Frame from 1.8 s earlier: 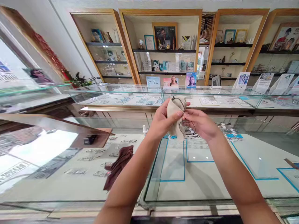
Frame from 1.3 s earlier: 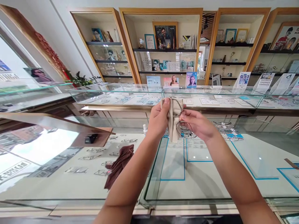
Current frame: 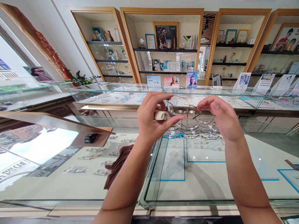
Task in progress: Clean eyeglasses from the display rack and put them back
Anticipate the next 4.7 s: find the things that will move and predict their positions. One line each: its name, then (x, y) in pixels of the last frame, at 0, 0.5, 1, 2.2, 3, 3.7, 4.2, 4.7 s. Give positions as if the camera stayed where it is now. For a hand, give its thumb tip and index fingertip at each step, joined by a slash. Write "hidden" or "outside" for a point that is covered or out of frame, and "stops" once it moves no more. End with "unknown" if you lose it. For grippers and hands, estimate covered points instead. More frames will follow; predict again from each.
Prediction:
round thin-rimmed eyeglasses: (183, 108) (183, 99) (184, 99) (187, 98) (184, 98) (183, 96) stops
beige cleaning cloth: (161, 116) (154, 113) (155, 113) (158, 110) (155, 112) stops
left hand: (186, 117)/(173, 97) (177, 108)/(160, 93) (178, 108)/(161, 93) (179, 106)/(165, 91) (177, 107)/(159, 91) (174, 103)/(159, 90) (175, 103)/(160, 87) (174, 102)/(156, 88)
right hand: (210, 100)/(200, 107) (194, 110)/(204, 92) (194, 109)/(202, 92) (195, 109)/(205, 92) (196, 108)/(203, 92) (197, 106)/(205, 92) (198, 106)/(208, 92) (197, 105)/(204, 91)

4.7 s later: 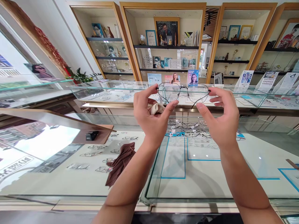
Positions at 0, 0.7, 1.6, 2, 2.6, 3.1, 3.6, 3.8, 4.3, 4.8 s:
beige cleaning cloth: (156, 109) (157, 111) (159, 111) (159, 112) (162, 111) (162, 112) (159, 109) (158, 109) (159, 111) (164, 114)
left hand: (176, 100)/(157, 86) (176, 101)/(156, 86) (175, 101)/(153, 86) (177, 104)/(155, 86) (180, 104)/(160, 86) (183, 105)/(163, 88) (180, 105)/(159, 84) (179, 105)/(158, 85) (179, 104)/(159, 89) (172, 98)/(164, 86)
right hand: (199, 103)/(206, 88) (197, 104)/(203, 91) (210, 99)/(207, 85) (216, 95)/(207, 89) (213, 92)/(210, 94) (209, 93)/(206, 95) (210, 94)/(206, 94) (210, 95)/(205, 94) (207, 96)/(203, 96) (210, 97)/(201, 99)

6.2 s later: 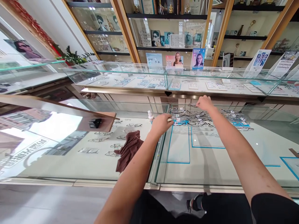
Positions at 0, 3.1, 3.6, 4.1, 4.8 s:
beige cleaning cloth: (170, 120) (171, 120) (171, 119) (174, 124) (181, 133)

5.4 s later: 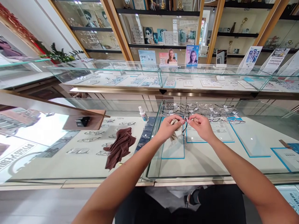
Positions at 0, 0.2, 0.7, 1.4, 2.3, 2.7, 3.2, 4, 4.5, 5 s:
eyeglasses with black temples: (185, 123) (186, 118) (170, 110) (181, 118) (184, 118) (186, 120) (194, 119) stops
beige cleaning cloth: (173, 129) (173, 130) (165, 124) (170, 123) (175, 124) (173, 132) (172, 135) (175, 127) (164, 122) (169, 123)
left hand: (187, 121)/(182, 122) (184, 118)/(179, 120) (169, 108)/(166, 111) (180, 116)/(178, 119) (184, 121)/(181, 122) (185, 122)/(183, 123) (177, 127)/(176, 127) (177, 132)/(177, 132) (157, 109)/(155, 110) (128, 100)/(128, 108)
right hand: (186, 119)/(189, 121) (188, 118)/(192, 121) (190, 118)/(191, 119) (184, 125)/(183, 127) (181, 127)/(182, 123) (182, 125)/(181, 125) (189, 117)/(186, 118) stops

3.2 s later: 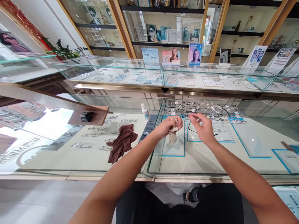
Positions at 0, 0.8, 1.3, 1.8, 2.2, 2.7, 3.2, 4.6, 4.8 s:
beige cleaning cloth: (173, 133) (176, 126) (166, 120) (170, 121) stops
small white spray bottle: (145, 111) (145, 111) (145, 111) (145, 111) (145, 111) (146, 108) (163, 117) (154, 104) (145, 106)
left hand: (178, 125)/(177, 125) (178, 130)/(178, 130) (159, 107)/(157, 108) (131, 97)/(131, 106) (135, 100)/(132, 106) (153, 108)/(150, 109) (157, 99)/(165, 121) (160, 106)/(160, 107) (151, 110)/(150, 106)
right hand: (190, 116)/(187, 117) (190, 117)/(187, 118) (190, 117)/(187, 118) (190, 117)/(188, 118) (190, 117)/(187, 118) (194, 114)/(190, 115) (192, 117)/(188, 123) (192, 114)/(188, 119) (192, 114)/(188, 119)

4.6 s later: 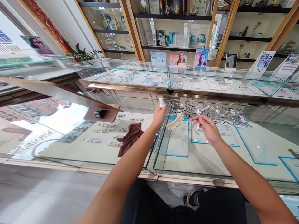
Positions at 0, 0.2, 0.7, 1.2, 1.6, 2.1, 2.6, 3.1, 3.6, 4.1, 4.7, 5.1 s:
eyeglasses with black temples: (198, 122) (198, 122) (199, 121) (204, 116) (203, 113) (201, 114) (205, 112) (200, 117) (193, 120) (200, 123) (196, 125) (198, 123)
beige cleaning cloth: (176, 122) (176, 122) (176, 122) (187, 142) (186, 148) (186, 148) (187, 145) (184, 126) (186, 130) (188, 128) (181, 125) (182, 123)
small white spray bottle: (162, 105) (153, 106) (153, 109) stops
left hand: (166, 107)/(166, 108) (157, 111)/(156, 107) (161, 107)/(160, 103) (180, 141)/(183, 139) (158, 136)/(157, 137) (155, 134)/(150, 142) (193, 137)/(187, 138) (185, 126)/(187, 120) (186, 122)/(186, 127) (186, 124)/(185, 125) (182, 116)/(178, 123) (180, 114)/(178, 117)
right hand: (198, 116)/(193, 120) (198, 116)/(193, 120) (198, 114)/(193, 118) (200, 112)/(195, 116) (201, 111)/(198, 115) (200, 112)/(196, 115) (203, 110)/(199, 114) (200, 114)/(195, 118) (193, 120)/(189, 126) (201, 114)/(197, 118) (194, 118)/(192, 122) (199, 115)/(196, 119)

